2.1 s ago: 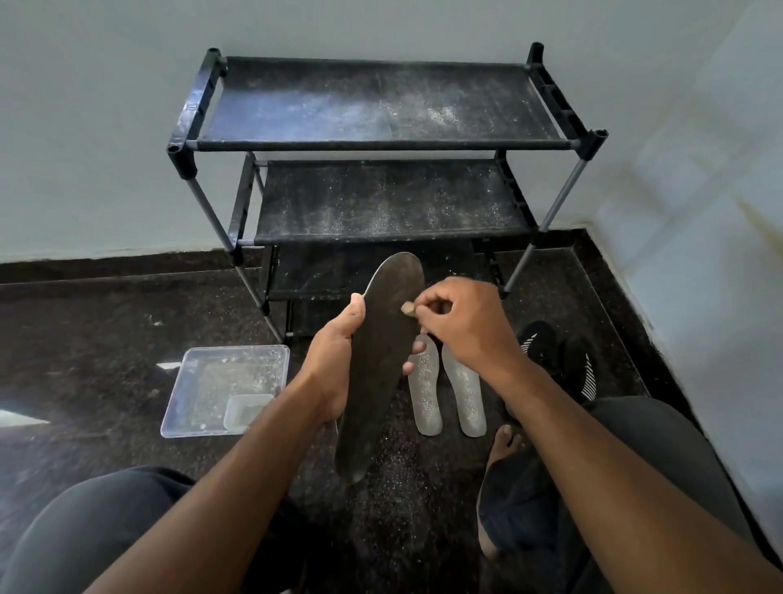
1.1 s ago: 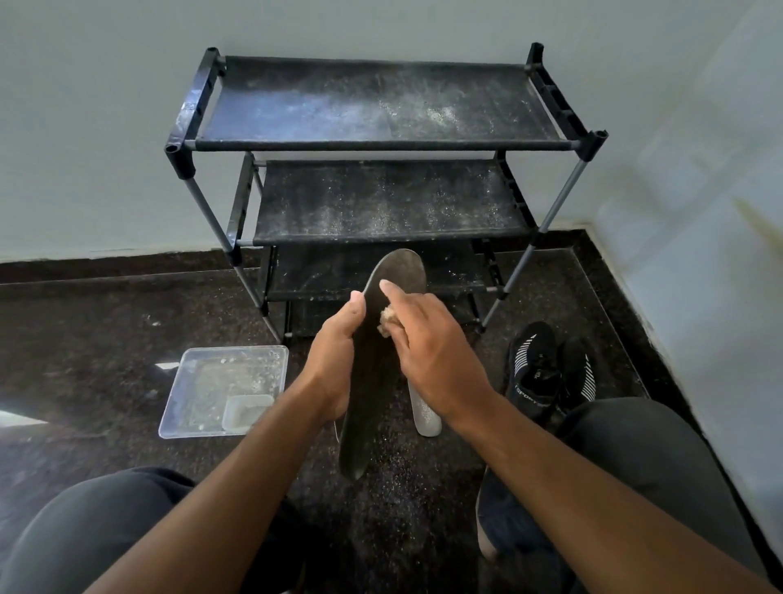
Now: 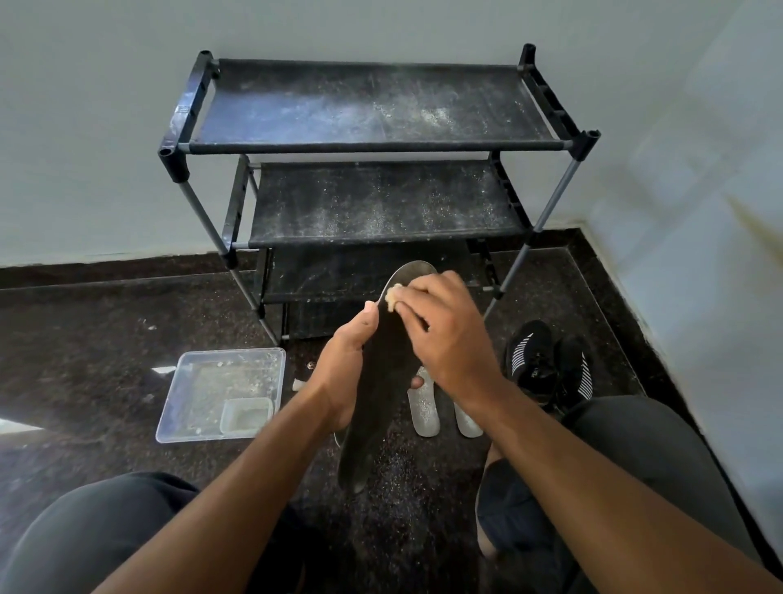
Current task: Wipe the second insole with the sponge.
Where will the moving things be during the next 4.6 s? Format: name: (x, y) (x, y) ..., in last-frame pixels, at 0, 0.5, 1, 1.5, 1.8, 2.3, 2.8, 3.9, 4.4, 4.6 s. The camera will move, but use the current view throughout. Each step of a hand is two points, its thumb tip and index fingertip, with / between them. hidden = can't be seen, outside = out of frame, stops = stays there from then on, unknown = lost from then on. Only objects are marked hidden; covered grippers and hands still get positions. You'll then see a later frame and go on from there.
dark grey insole: (384, 372) (387, 376) (386, 371) (379, 362) (368, 349) (356, 335) (375, 283) (328, 263) (339, 267) (328, 264)
small beige sponge piece: (394, 295) (419, 276) (423, 279) (403, 301) (400, 295) (367, 331) (376, 318) (356, 363) (348, 354) (350, 368)
left hand: (375, 302)/(417, 317) (381, 305)/(417, 314) (371, 302)/(415, 317) (356, 293)/(401, 308) (335, 287)/(382, 302) (312, 278)/(370, 298) (343, 285)/(384, 298) (299, 271)/(360, 274) (311, 275)/(373, 281) (302, 273)/(364, 276)
right hand: (407, 297)/(403, 290) (433, 278)/(424, 271) (429, 286)/(423, 280) (405, 305)/(400, 304) (408, 300)/(400, 297) (368, 328)/(369, 325) (382, 315)/(388, 310) (359, 360)/(367, 362) (350, 351)/(350, 347) (348, 364)/(357, 366)

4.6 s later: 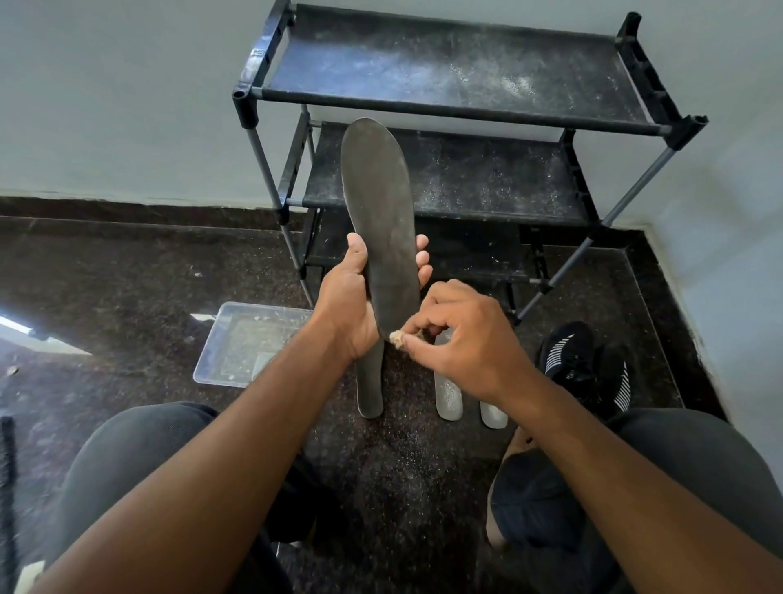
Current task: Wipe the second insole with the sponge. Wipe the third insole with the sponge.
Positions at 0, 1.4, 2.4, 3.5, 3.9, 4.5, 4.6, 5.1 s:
dark grey insole: (385, 230) (433, 226) hidden (414, 324) (423, 317) (405, 411) stops
light grey dusty insole: (448, 392) (448, 392) (448, 392) (448, 392) (448, 392) (475, 312) (473, 312) (462, 274)
small beige sponge piece: (398, 338) (415, 326) (471, 322) hidden hidden hidden hidden hidden
left hand: (359, 235)/(420, 248) (373, 250)/(430, 266) (405, 309)/(432, 319) (397, 363)/(404, 365) (405, 362)/(413, 360) (433, 357)/(439, 360) (433, 358)/(441, 355) (417, 333)/(425, 341)
right hand: (397, 334)/(405, 336) (420, 318)/(418, 318) (471, 313)/(462, 325) (417, 363)/(424, 369) (428, 367)/(428, 367) (462, 363)/(472, 368) (458, 362)/(466, 367) (452, 344)/(455, 351)

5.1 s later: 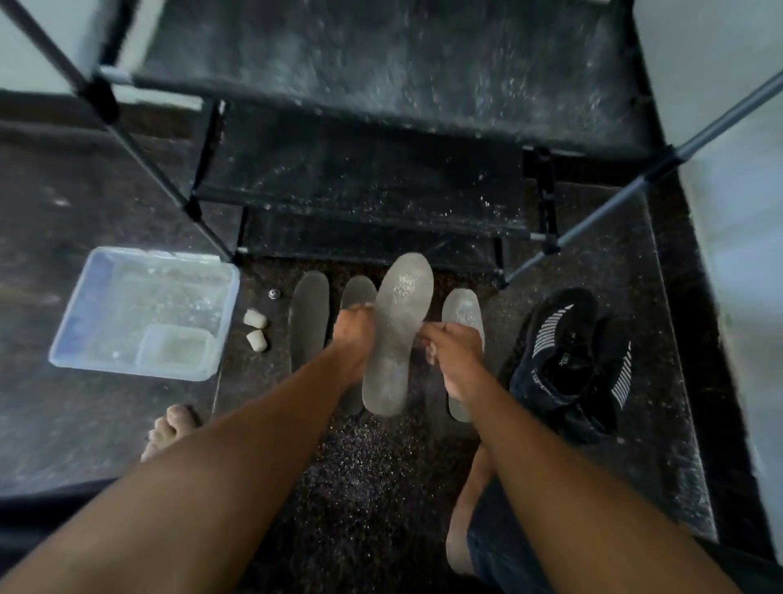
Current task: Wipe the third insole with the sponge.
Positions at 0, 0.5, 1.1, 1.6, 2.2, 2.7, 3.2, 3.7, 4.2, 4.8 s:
light grey dusty insole: (396, 333) (392, 285) (392, 286) (389, 268) (401, 243) (395, 233) (396, 238) (390, 241) (402, 253) (404, 240)
small beige sponge piece: hidden hidden hidden (445, 480) (352, 427) (328, 549) (350, 558) (318, 590) (327, 567) (358, 431)
left hand: (368, 308)/(379, 318) (313, 284)/(387, 302) (262, 297)/(421, 346) (251, 264)/(397, 298) (226, 256)/(395, 301) (236, 232)/(404, 276) (242, 237)/(405, 275) (244, 247)/(396, 280) (270, 252)/(419, 301) (264, 249)/(427, 304)
right hand: (415, 326)/(419, 335) (413, 319)/(424, 349) (429, 397)/(428, 418) (469, 485)/(440, 428) (370, 462)/(366, 412) (335, 575)/(348, 534) (365, 582)/(353, 541) outside/(320, 570) (333, 569)/(329, 554) (358, 502)/(359, 419)

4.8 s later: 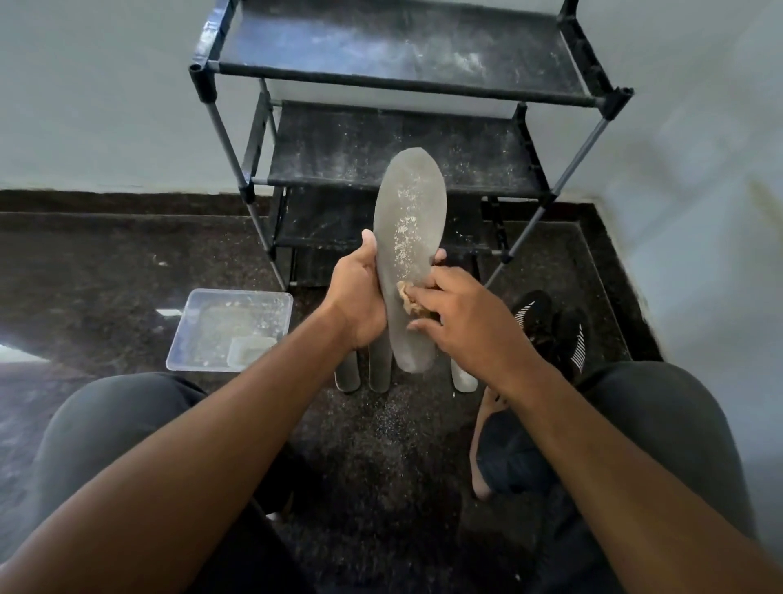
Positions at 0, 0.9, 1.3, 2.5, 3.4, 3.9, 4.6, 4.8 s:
light grey dusty insole: (409, 260) (413, 266) (414, 278) (398, 260) (417, 276) (425, 290) (421, 280) (408, 267)
small beige sponge piece: (407, 295) (417, 298) (414, 302) (411, 301) (413, 291) (426, 253) (415, 272) (414, 281)
left hand: (367, 233)/(428, 251) (371, 226)/(429, 242) (374, 229)/(434, 251) (352, 213)/(422, 238) (379, 226)/(430, 247) (393, 238)/(441, 256) (384, 228)/(434, 248) (368, 219)/(421, 238)
right hand: (410, 322)/(407, 293) (420, 305)/(416, 298) (416, 306)/(416, 305) (413, 307)/(413, 307) (424, 296)/(416, 291) (434, 261)/(430, 257) (417, 276)/(417, 280) (421, 286)/(420, 291)

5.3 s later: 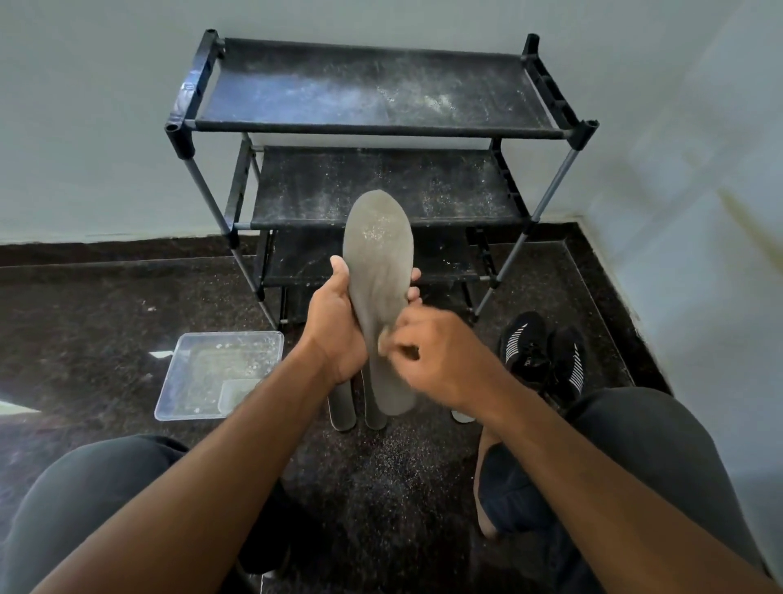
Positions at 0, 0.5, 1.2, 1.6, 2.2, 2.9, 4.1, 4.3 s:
light grey dusty insole: (382, 301) (366, 291) (360, 288) (368, 275) (368, 268) (380, 270) (351, 259) (350, 264)
small beige sponge piece: (385, 340) (388, 353) (395, 343) (401, 323) (397, 305) (376, 309) (371, 338) (379, 328)
left hand: (341, 256)/(410, 274) (320, 250)/(390, 262) (312, 245)/(386, 256) (318, 243)/(388, 260) (325, 243)/(392, 275) (333, 245)/(397, 272) (308, 238)/(387, 262) (306, 238)/(383, 261)
right hand: (386, 343)/(384, 349) (392, 350)/(392, 353) (393, 340)/(393, 332) (404, 320)/(399, 303) (396, 313)/(399, 275) (385, 309)/(385, 295) (370, 339)/(374, 339) (379, 329)/(383, 328)

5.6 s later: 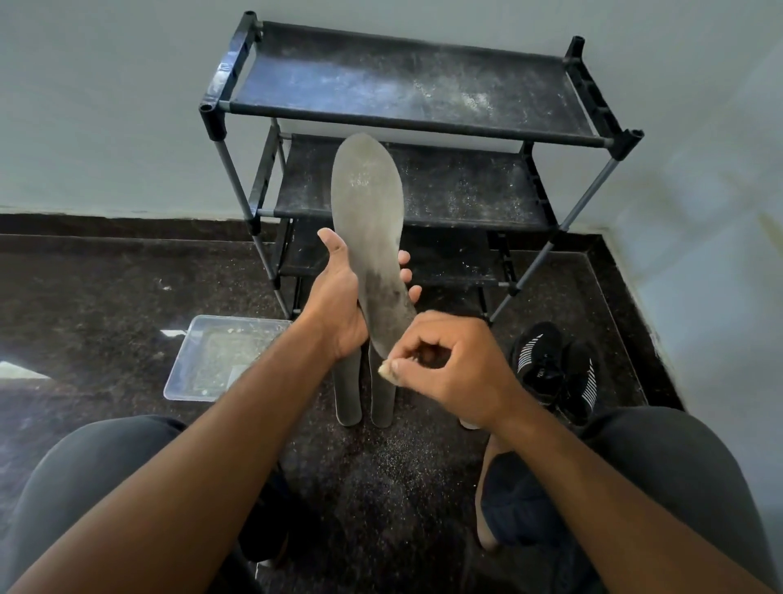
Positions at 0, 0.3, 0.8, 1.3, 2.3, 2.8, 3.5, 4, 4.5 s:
light grey dusty insole: (377, 247) (388, 258) (360, 254) (372, 253) (402, 256) (401, 264) (426, 289) (425, 294) (437, 305)
small beige sponge piece: (388, 371) (393, 328) (385, 340) (380, 323) (417, 309) (408, 316) (433, 290) (410, 313) (419, 304)
left hand: (329, 227)/(408, 249) (344, 236)/(422, 262) (315, 226)/(387, 244) (325, 228)/(400, 247) (352, 235)/(427, 265) (357, 238)/(421, 268) (390, 250)/(442, 279) (396, 259)/(441, 289) (408, 270)/(459, 303)
right hand: (389, 361)/(396, 364) (395, 332)/(391, 320) (392, 336)/(391, 335) (382, 328)/(377, 321) (424, 302)/(423, 295) (414, 317)/(416, 313) (440, 294)/(440, 286) (418, 310)/(417, 308) (429, 298)/(429, 298)

